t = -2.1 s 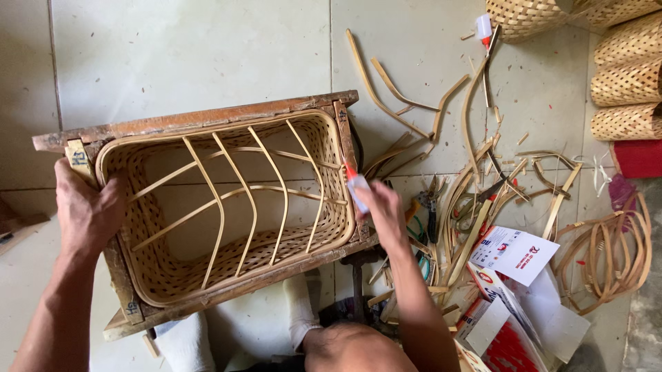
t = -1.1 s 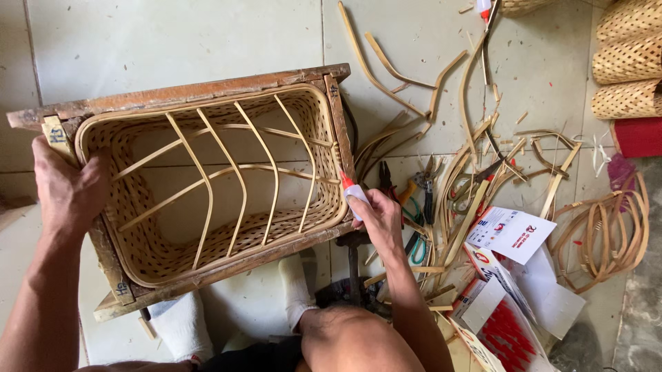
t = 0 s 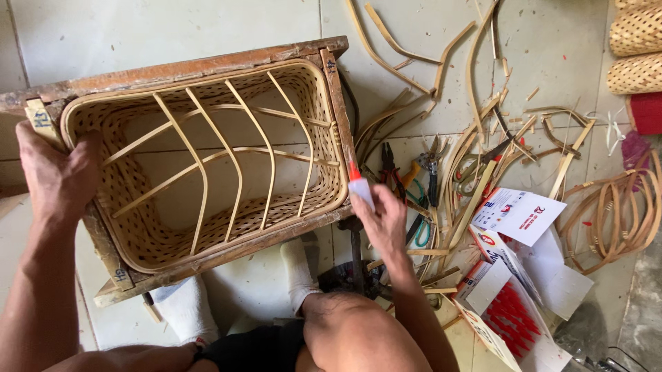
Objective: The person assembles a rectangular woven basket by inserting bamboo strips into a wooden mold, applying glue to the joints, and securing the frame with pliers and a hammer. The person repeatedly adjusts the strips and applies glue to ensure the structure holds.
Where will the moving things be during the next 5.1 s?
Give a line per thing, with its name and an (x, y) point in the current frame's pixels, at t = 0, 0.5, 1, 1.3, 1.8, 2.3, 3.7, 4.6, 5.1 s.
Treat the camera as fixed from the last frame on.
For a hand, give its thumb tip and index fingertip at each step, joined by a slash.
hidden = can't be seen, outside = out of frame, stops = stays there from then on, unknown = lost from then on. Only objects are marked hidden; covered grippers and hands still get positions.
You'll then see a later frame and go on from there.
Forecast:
wooden mold with woven basket: (205, 163) (221, 173) (232, 149) (227, 126) (224, 151) (227, 150) (223, 153) (220, 150) (214, 142)
small glue bottle with red cap: (360, 190) (379, 209) (366, 184) (341, 46) (263, 21) (258, 18) (315, 94) (322, 138) (322, 138)
left hand: (85, 150)/(57, 143) (115, 136)/(63, 96) (108, 106)/(78, 125) (114, 203)/(105, 226) (174, 240)/(116, 203) (178, 243)/(122, 205) (177, 247)/(127, 206) (172, 244)/(120, 203) (169, 242)/(118, 201)
right hand: (357, 198)/(361, 196) (375, 216)/(377, 200) (366, 197)/(366, 176) (340, 62)/(337, 44) (270, 42)/(265, 1) (270, 36)/outside (317, 95)/(315, 102) (326, 137)/(323, 143) (324, 143)/(321, 144)

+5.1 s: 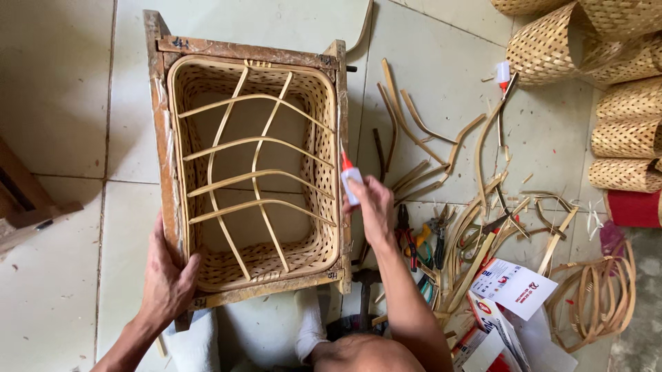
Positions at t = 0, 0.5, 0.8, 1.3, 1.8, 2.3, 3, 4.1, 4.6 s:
wooden mold with woven basket: (254, 170) (256, 169) (253, 169) (255, 167) (254, 166) (253, 165) (249, 159) (299, 164) (265, 192)
small glue bottle with red cap: (352, 182) (350, 176) (348, 204) (350, 240) (348, 245) (346, 255) (351, 295) (423, 182) (291, 141)
left hand: (194, 257)/(159, 210) (195, 257)/(160, 210) (195, 255)/(159, 208) (195, 257)/(161, 208) (194, 257)/(160, 210) (194, 253)/(159, 208) (190, 250)/(158, 204) (158, 180)/(131, 183) (138, 241)/(129, 217)
right hand: (355, 187)/(348, 187) (352, 178)/(347, 180) (351, 207)/(347, 212) (353, 240)/(349, 238) (351, 249)/(348, 249) (347, 256)/(344, 260) (349, 298)/(346, 292) (423, 189)/(420, 178) (295, 159)/(297, 127)

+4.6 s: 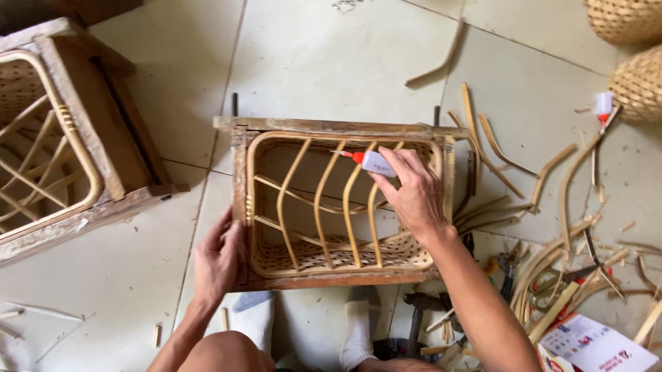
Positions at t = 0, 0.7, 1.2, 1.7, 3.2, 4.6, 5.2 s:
wooden mold with woven basket: (341, 205) (342, 201) (341, 204) (339, 206) (332, 209) (321, 201) (318, 200)
small glue bottle with red cap: (375, 162) (342, 147) (368, 152) (376, 154) (416, 157) (443, 217) (440, 232)
right hand: (376, 178)/(383, 151) (345, 161)/(350, 136) (371, 166)/(376, 145) (380, 166)/(384, 145) (418, 170)/(426, 150) (445, 218)/(439, 227) (445, 234)/(438, 235)

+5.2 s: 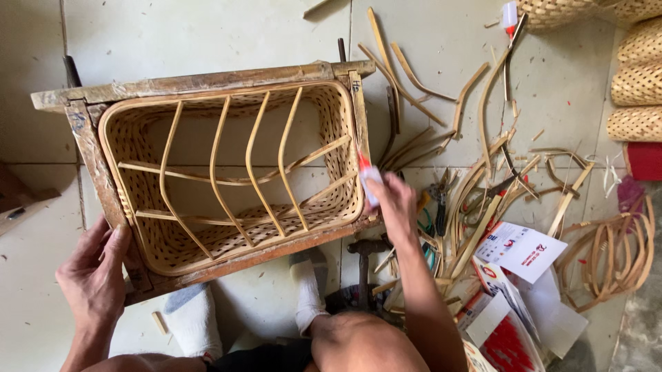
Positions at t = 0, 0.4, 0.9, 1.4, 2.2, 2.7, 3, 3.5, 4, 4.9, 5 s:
wooden mold with woven basket: (232, 176) (232, 177) (225, 175) (248, 168) (242, 169) (237, 174) (239, 176) (235, 175) (236, 170) stops
small glue bottle with red cap: (370, 181) (370, 193) (375, 233) (277, 130) (166, 151) (112, 207) (113, 215) (105, 156) (177, 138) (268, 263) (274, 262)
left hand: (122, 233)/(107, 213) (121, 237)/(108, 215) (115, 233)/(103, 215) (126, 239)/(115, 215) (103, 243)/(115, 227) (104, 245)/(118, 230) (105, 243)/(119, 228) (105, 243)/(118, 229) (102, 242)/(114, 229) (111, 258)/(108, 247) (109, 258)/(107, 248)
right hand: (374, 182)/(370, 183) (372, 193)/(371, 200) (376, 236)/(375, 238) (282, 149)/(283, 115) (182, 153)/(161, 136) (126, 185)/(95, 188) (120, 193)/(94, 194) (106, 131)/(86, 134) (188, 136)/(168, 115) (286, 271)/(269, 252) (289, 271)/(275, 251)

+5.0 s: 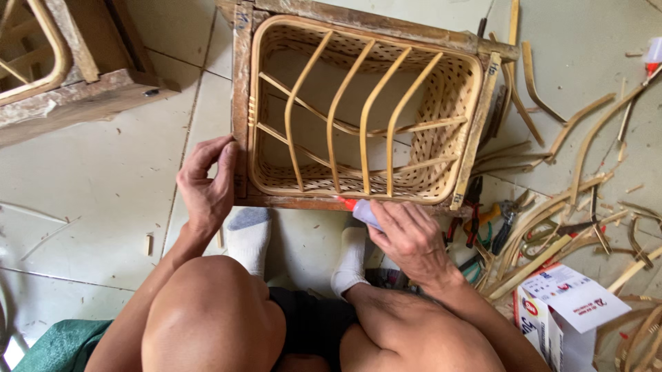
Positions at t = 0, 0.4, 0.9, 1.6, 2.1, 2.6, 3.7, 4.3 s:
wooden mold with woven basket: (360, 111) (355, 112) (351, 112) (337, 113) (352, 108) (351, 112) (371, 129) (381, 124)
small glue bottle with red cap: (364, 211) (412, 220) (417, 217) (433, 218) (455, 108) (409, 43) hidden hidden
left hand: (229, 148)/(230, 139) (228, 144)/(230, 138) (224, 142)/(226, 139) (217, 140)/(218, 140) (219, 131)/(221, 127) (215, 138)/(217, 131) outside/(231, 30) outside
right hand: (372, 225)/(373, 199) (415, 234)/(424, 210) (425, 233)/(431, 208) (435, 231)/(446, 209) (452, 128)/(472, 100) (407, 64)/(423, 34) (496, 107)/(496, 112) (611, 88)/(541, 94)

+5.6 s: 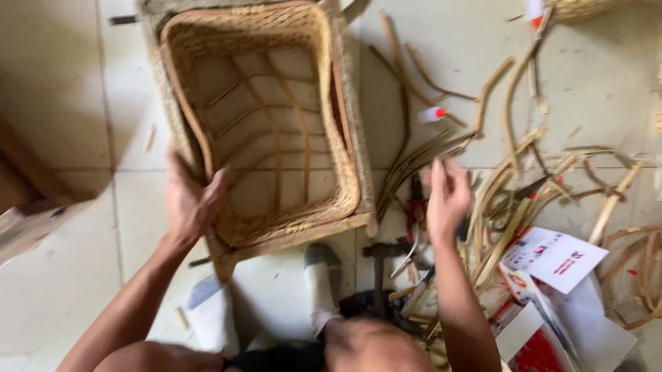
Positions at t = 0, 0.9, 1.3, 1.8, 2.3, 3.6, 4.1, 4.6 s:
wooden mold with woven basket: (264, 124) (275, 142) (271, 140) (272, 142) (272, 142) (278, 147) (271, 141) (281, 132)
small glue bottle with red cap: (431, 115) (261, 165) (235, 144) (227, 138) (237, 162) (264, 222) (292, 198) (451, 125)
left hand: (226, 174)/(192, 155) (212, 166)/(192, 140) (208, 164)/(181, 130) (208, 168)/(181, 130) (209, 166)/(183, 131) (209, 165)/(182, 133) (211, 160)/(197, 145) (278, 261)/(280, 228)
right hand: (438, 168)/(440, 163) (259, 181)/(265, 174) (241, 151)/(249, 156) (226, 140)/(237, 148) (232, 168)/(247, 177) (254, 226)/(275, 226) (299, 219)/(306, 208) (439, 122)/(452, 120)

